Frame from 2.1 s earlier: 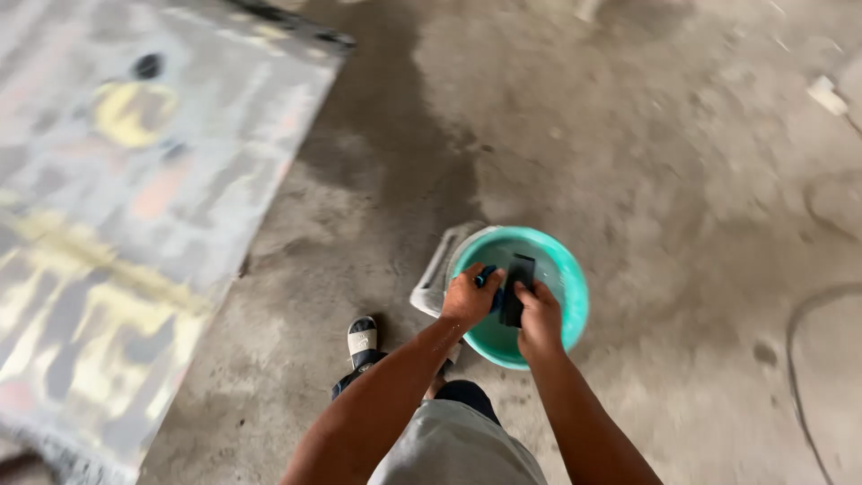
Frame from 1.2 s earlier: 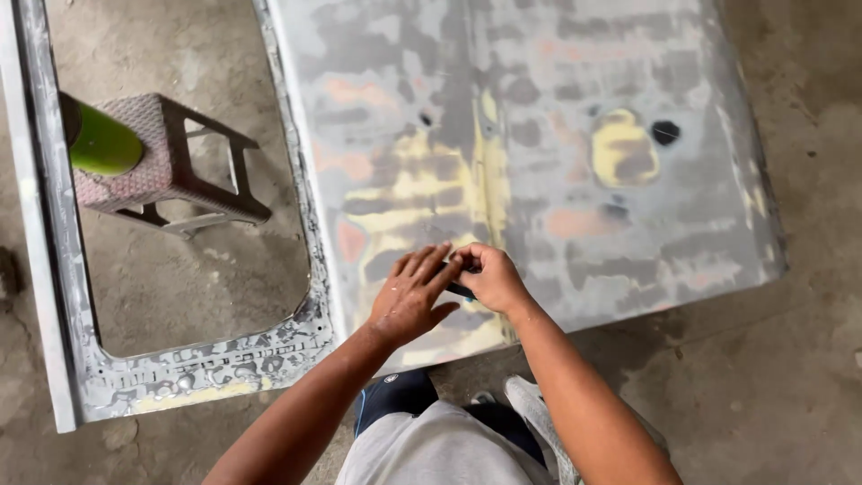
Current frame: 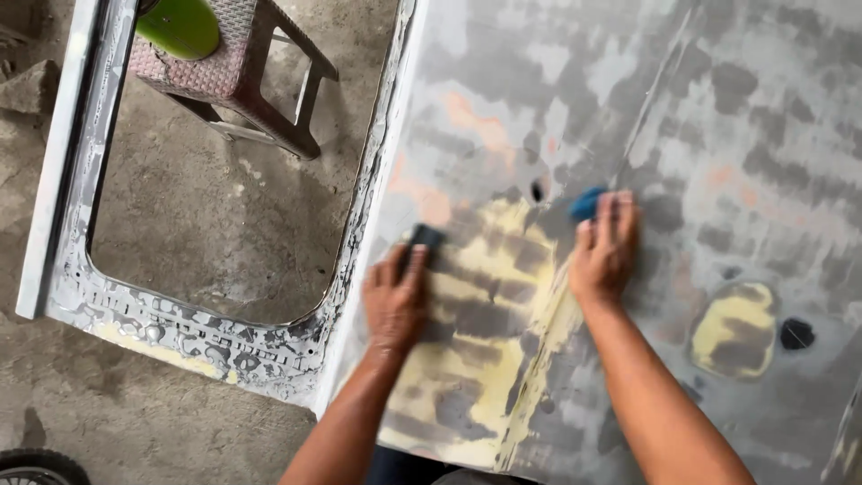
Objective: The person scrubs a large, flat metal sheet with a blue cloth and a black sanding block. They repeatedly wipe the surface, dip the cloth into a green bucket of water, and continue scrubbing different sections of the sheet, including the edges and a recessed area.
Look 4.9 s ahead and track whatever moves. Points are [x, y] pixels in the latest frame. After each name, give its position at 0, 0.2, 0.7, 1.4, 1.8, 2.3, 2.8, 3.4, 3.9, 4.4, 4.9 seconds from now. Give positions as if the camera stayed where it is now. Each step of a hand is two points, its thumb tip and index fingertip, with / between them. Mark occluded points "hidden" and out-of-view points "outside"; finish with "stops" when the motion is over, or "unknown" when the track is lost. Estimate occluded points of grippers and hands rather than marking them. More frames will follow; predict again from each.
blue cloth: [589, 207] [586, 198] [587, 195] [582, 196] [581, 196] [578, 197] [576, 193] [580, 189] [532, 111] [462, 51] [598, 172]
black sanding block: [423, 245] [474, 218] [452, 171] [483, 217] [474, 206] [408, 140] [483, 147] [551, 213] [452, 285] [429, 305] [440, 287]
left hand: [414, 283]/[418, 246] [447, 245]/[468, 220] [452, 207]/[459, 178] [486, 232]/[478, 189] [472, 231]/[475, 211] [413, 177]/[411, 147] [463, 186]/[474, 145] [524, 239]/[537, 219] [438, 323]/[451, 295] [415, 339]/[419, 311] [418, 325]/[429, 297]
right hand: [586, 223]/[606, 194] [577, 214]/[606, 181] [572, 211]/[604, 177] [569, 210]/[600, 177] [567, 210]/[598, 178] [565, 211]/[596, 178] [562, 207]/[599, 174] [572, 205]/[602, 174] [522, 126]/[530, 107] [453, 79]/[463, 47] [567, 205]/[575, 173]

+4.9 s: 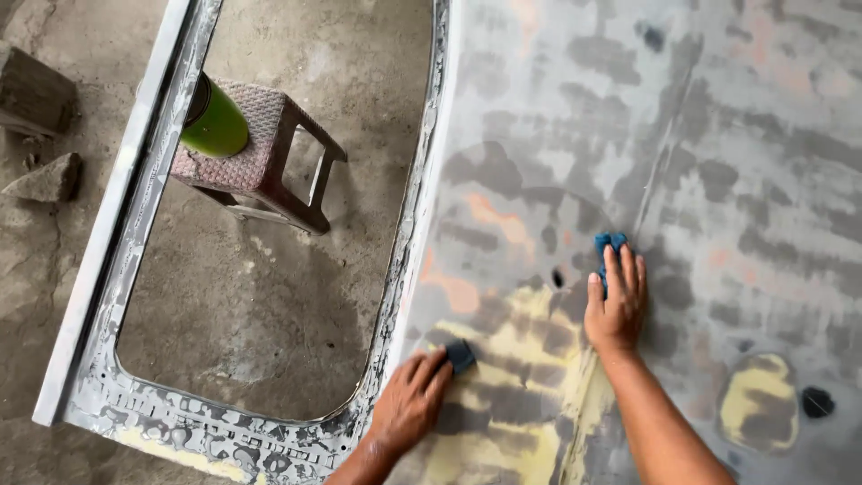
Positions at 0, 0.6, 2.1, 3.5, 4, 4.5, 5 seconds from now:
blue cloth: [610, 251] [606, 255] [616, 252] [395, 297] [510, 310] [681, 309] [680, 313]
black sanding block: [457, 357] [490, 258] [554, 206] [450, 394] [444, 352] [587, 364] [590, 258]
left hand: [434, 396]/[446, 367] [464, 283]/[491, 264] [541, 239]/[546, 212] [427, 436]/[446, 402] [415, 391]/[438, 359] [555, 363]/[586, 344] [558, 276]/[583, 260]
right hand: [581, 279]/[589, 250] [584, 279]/[605, 253] [599, 275]/[617, 252] [406, 337]/[389, 316] [515, 352]/[514, 323] [654, 333]/[673, 310] [652, 340]/[671, 315]

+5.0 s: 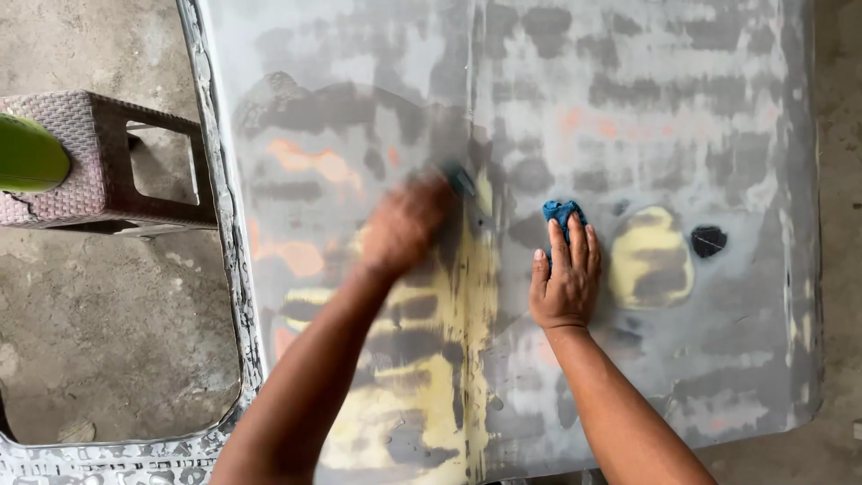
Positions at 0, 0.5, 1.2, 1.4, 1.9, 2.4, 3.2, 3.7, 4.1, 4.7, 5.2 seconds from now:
blue cloth: [562, 216] [560, 218] [556, 215] [560, 219] [496, 222] [322, 383] outside outside outside outside outside
black sanding block: [457, 183] [387, 112] [364, 232] [406, 296] [278, 373] outside [308, 391] [352, 405] outside outside outside
left hand: [431, 211]/[450, 188] [405, 161]/[381, 129] [352, 270]/[353, 239] [365, 324]/[388, 294] [307, 415]/[307, 385] outside [300, 429]/[312, 401] [327, 435]/[351, 415] outside outside outside
right hand: [540, 251]/[554, 220] [539, 252]/[554, 221] [535, 252]/[549, 221] [539, 253]/[554, 223] [493, 257]/[502, 221] [356, 397]/[324, 388] outside outside outside outside outside

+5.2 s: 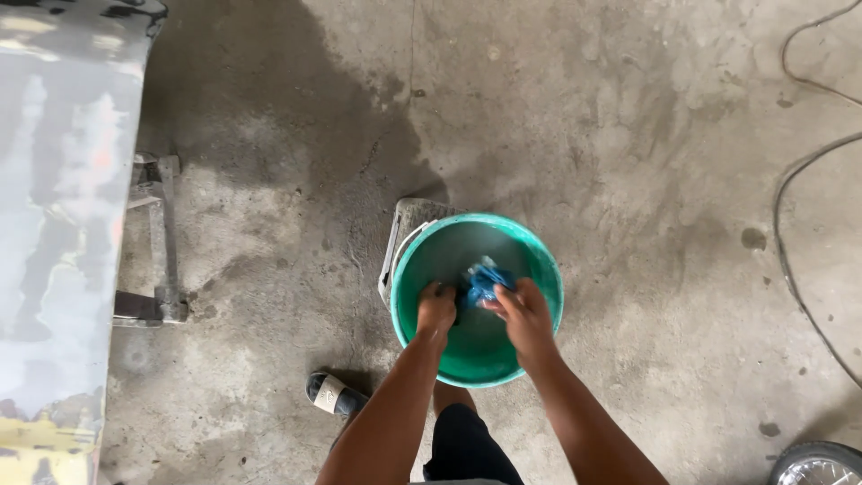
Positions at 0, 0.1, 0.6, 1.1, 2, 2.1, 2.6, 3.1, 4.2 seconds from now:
blue cloth: [488, 282] [502, 297] [487, 252] [295, 61] outside outside outside outside outside
black sanding block: [457, 296] [453, 277] [470, 268] [287, 106] outside outside outside outside outside
left hand: [451, 289]/[448, 283] [452, 287]/[453, 276] [466, 275]/[467, 258] [280, 111]/[279, 89] outside outside outside outside outside
right hand: [500, 288]/[505, 293] [528, 299]/[527, 302] [482, 247]/[479, 245] [285, 62]/[289, 47] outside outside outside outside outside

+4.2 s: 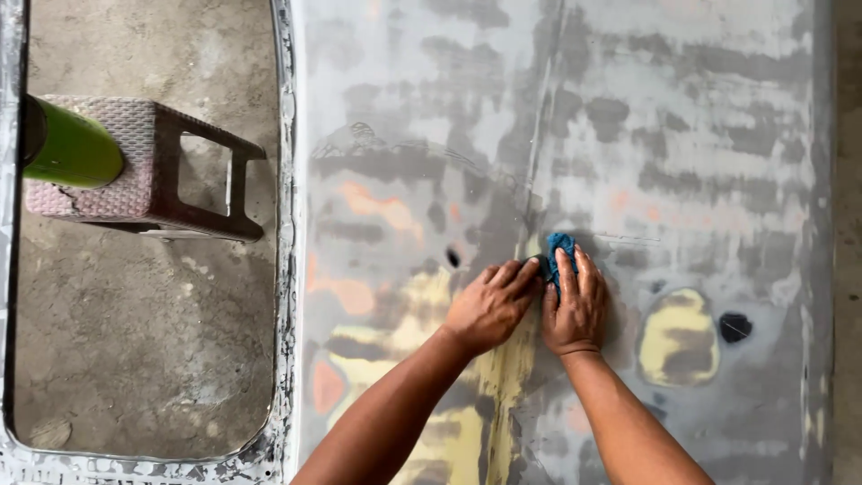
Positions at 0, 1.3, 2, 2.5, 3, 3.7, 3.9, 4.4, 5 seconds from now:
blue cloth: [560, 252] [713, 264] [706, 265] [700, 268] [706, 272] [503, 455] [603, 416] [675, 474] [687, 474]
black sanding block: [539, 268] [592, 216] [594, 288] [567, 272] [542, 302] [469, 446] [509, 423] [540, 413] outside
left hand: [522, 305]/[537, 279] [585, 253]/[594, 221] [568, 320]/[586, 289] [557, 312]/[572, 281] [541, 347]/[553, 316] outside/[471, 451] [492, 463]/[504, 428] [523, 453]/[540, 421] outside
right hand: [548, 282]/[562, 250] [681, 285]/[710, 260] [683, 284]/[706, 258] [677, 289]/[700, 263] [678, 292]/[704, 267] [538, 478]/[513, 464] [618, 454]/[612, 430] outside/[676, 472] outside/[688, 472]

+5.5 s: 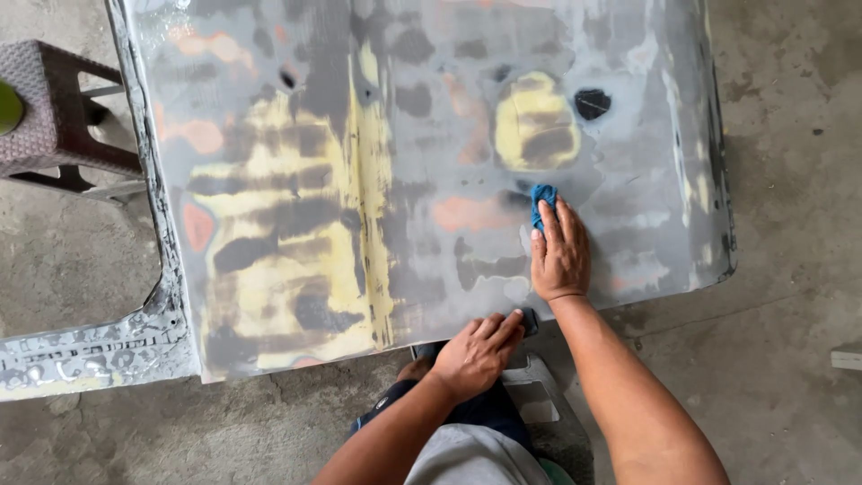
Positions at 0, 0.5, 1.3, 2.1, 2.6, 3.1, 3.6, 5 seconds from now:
blue cloth: [543, 203] [581, 240] [487, 239] [405, 227] [408, 202] [464, 149] [434, 105] [384, 64]
black sanding block: [525, 322] [539, 290] [452, 260] [503, 231] [506, 273] [511, 220] [518, 199] [522, 14]
left hand: [488, 350]/[506, 316] [500, 310]/[525, 286] [457, 285]/[430, 221] [407, 262]/[406, 219] [428, 242]/[409, 199] [486, 186]/[467, 146] [466, 133]/[430, 101] [411, 90]/[377, 67]
right hand: [535, 232]/[543, 201] [572, 255]/[582, 233] [511, 242]/[513, 228] [496, 267]/[498, 232] [505, 316]/[514, 275] [522, 271]/[519, 225] [544, 244]/[526, 205] [530, 50]/[521, 21]

